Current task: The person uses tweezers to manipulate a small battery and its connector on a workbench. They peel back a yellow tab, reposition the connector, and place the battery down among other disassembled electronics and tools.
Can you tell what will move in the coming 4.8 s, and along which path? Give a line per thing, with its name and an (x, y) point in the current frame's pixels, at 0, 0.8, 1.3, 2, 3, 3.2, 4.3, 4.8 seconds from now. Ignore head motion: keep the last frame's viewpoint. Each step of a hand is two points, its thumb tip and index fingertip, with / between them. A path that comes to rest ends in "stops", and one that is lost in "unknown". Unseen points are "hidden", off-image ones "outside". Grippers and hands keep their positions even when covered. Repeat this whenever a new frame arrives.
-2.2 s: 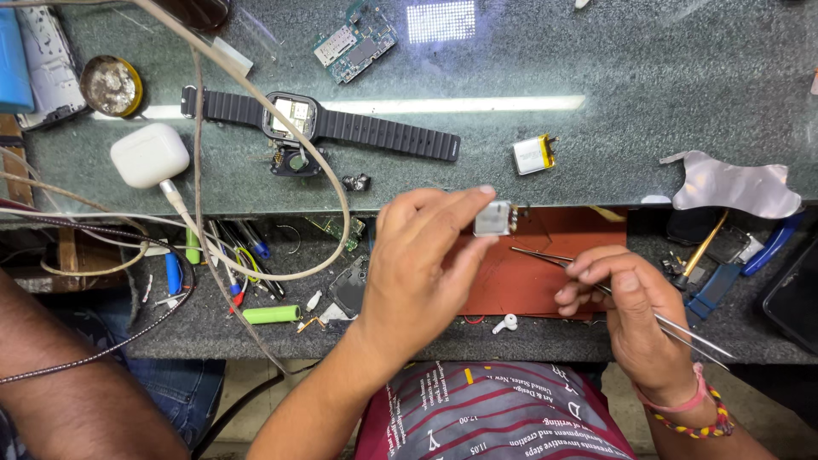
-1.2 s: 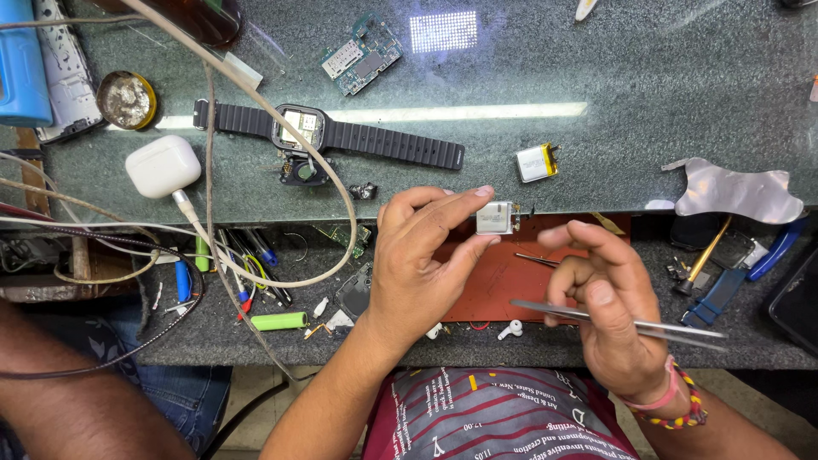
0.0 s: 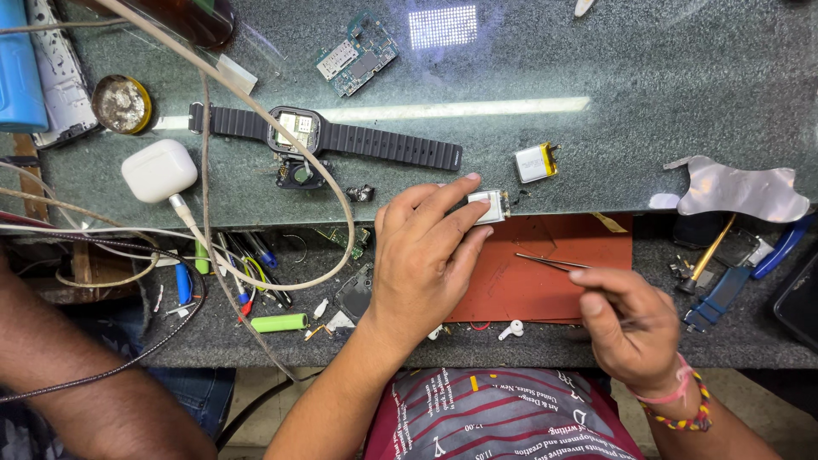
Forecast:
silver pouch battery: (487, 207) (480, 203) (480, 203) (480, 203) (480, 203) (480, 203) (529, 297) (524, 293)
left hand: (483, 236)/(482, 204) (423, 286)/(414, 282) (446, 283)/(441, 274) (466, 296)/(458, 286) (431, 298)/(421, 290) (449, 271)/(441, 255) (514, 321)/(521, 296) (517, 323)/(516, 297)
right hand: (586, 295)/(581, 274) (571, 372)/(564, 346) (553, 375)/(540, 350) (536, 362)/(538, 353) (555, 332)/(553, 314) (575, 300)/(581, 273) (549, 308)/(583, 269) (542, 301)/(586, 271)

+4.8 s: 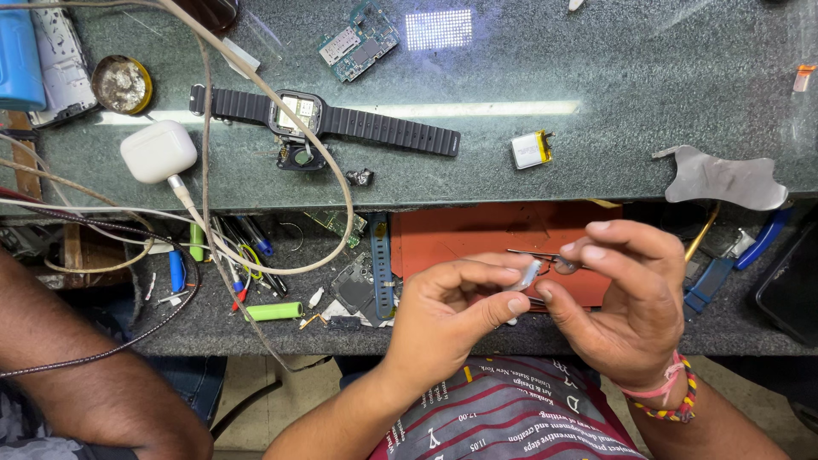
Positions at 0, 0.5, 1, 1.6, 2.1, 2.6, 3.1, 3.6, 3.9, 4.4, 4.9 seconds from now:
silver pouch battery: (527, 275) (474, 200) (471, 190) stops
left hand: (520, 302)/(519, 277) (479, 223)/(473, 202) (477, 210)/(473, 178) (475, 211)/(471, 173) (476, 210)/(472, 178) (479, 217)/(462, 152) (481, 223)/(433, 136) (448, 284)/(449, 268) (383, 226)/(382, 193) (381, 218)/(377, 191) (378, 198)/(363, 177)
right hand: (543, 284)/(588, 251) (753, 250)/(647, 224) (706, 275)/(599, 231) (511, 301)/(508, 286) (516, 302)/(517, 292) (517, 291)/(517, 279) (509, 309)/(516, 297) (523, 290)/(523, 276) (519, 295)/(519, 284) stops

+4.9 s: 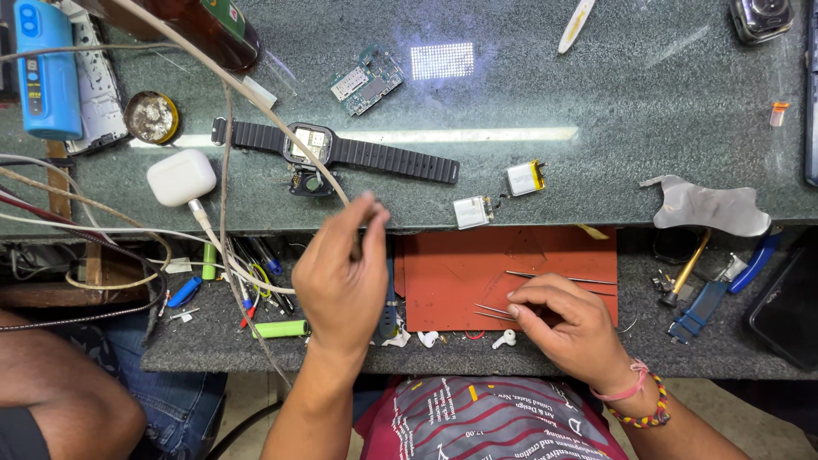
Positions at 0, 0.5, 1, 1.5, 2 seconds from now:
left hand: (382, 216)/(369, 197) (388, 241)/(374, 231) (427, 253)/(386, 217) (470, 240)/(456, 209) (476, 230)/(468, 202)

